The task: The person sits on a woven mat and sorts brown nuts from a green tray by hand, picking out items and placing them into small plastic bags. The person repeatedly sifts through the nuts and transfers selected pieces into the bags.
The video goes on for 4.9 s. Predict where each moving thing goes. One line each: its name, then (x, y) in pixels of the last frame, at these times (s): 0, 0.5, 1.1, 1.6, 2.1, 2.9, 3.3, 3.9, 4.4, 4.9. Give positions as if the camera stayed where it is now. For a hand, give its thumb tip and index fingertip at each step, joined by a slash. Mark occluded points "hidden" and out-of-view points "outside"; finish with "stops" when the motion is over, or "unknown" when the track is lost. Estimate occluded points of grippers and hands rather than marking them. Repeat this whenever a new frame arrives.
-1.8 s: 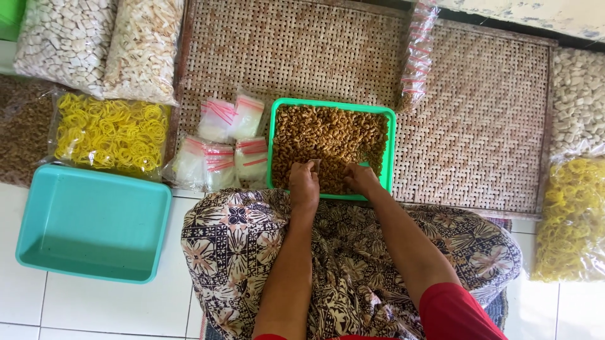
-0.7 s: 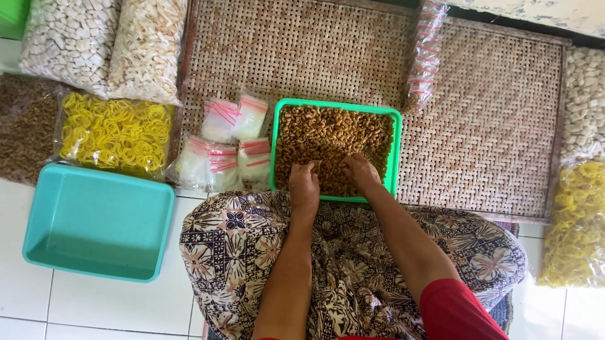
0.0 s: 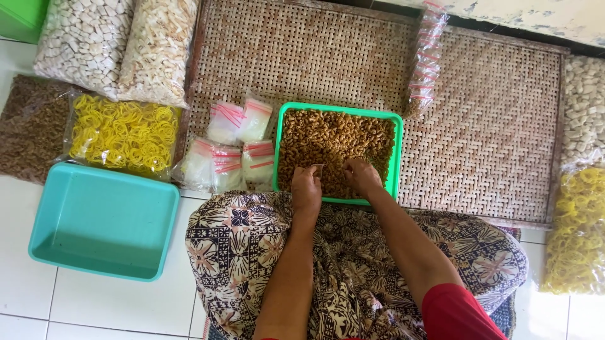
right hand: (345, 174)/(345, 169) (336, 162)/(336, 155) (323, 189)/(324, 183) (316, 172)/(310, 167) (358, 185)/(363, 179) (328, 161)/(328, 153) (350, 178)/(351, 171) (326, 167)/(321, 157) (341, 173)/(338, 168) (325, 166)/(323, 160)

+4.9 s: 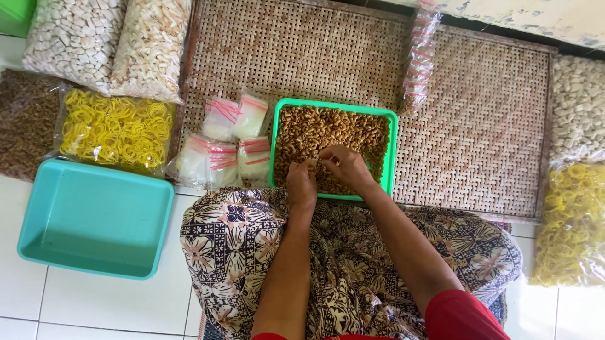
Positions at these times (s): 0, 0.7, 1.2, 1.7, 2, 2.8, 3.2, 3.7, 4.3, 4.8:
right hand: (322, 163)/(320, 157) (349, 176)/(348, 171) (325, 161)/(321, 154) (354, 180)/(357, 175) (349, 176)/(346, 170) (343, 157)/(338, 148) (348, 164)/(346, 162) (321, 164)/(320, 158) (349, 177)/(350, 171) (330, 162)/(329, 155)

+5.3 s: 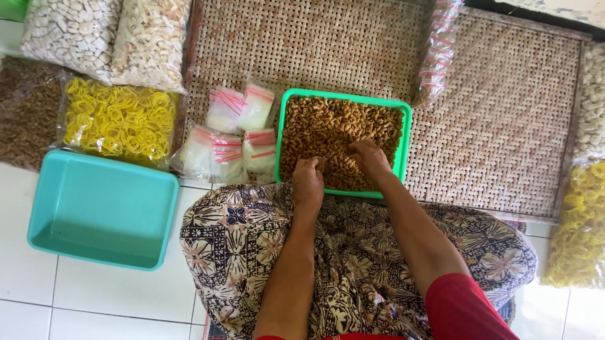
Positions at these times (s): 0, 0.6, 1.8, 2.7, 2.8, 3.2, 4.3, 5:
right hand: (354, 155)/(349, 149) (348, 156)/(346, 152) (354, 164)/(351, 159) (361, 172)/(363, 164) (355, 169)/(354, 163) (337, 160)/(336, 153) (340, 164)/(338, 157) (353, 175)/(355, 170)

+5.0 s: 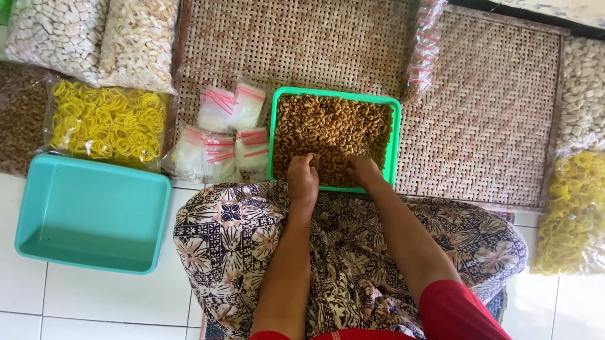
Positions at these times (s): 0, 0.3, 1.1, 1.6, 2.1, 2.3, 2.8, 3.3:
right hand: (346, 172)/(347, 167) (350, 166)/(348, 159) (339, 166)/(335, 158) (328, 162)/(328, 156) (361, 182)/(369, 177) (352, 173)/(352, 168) stops

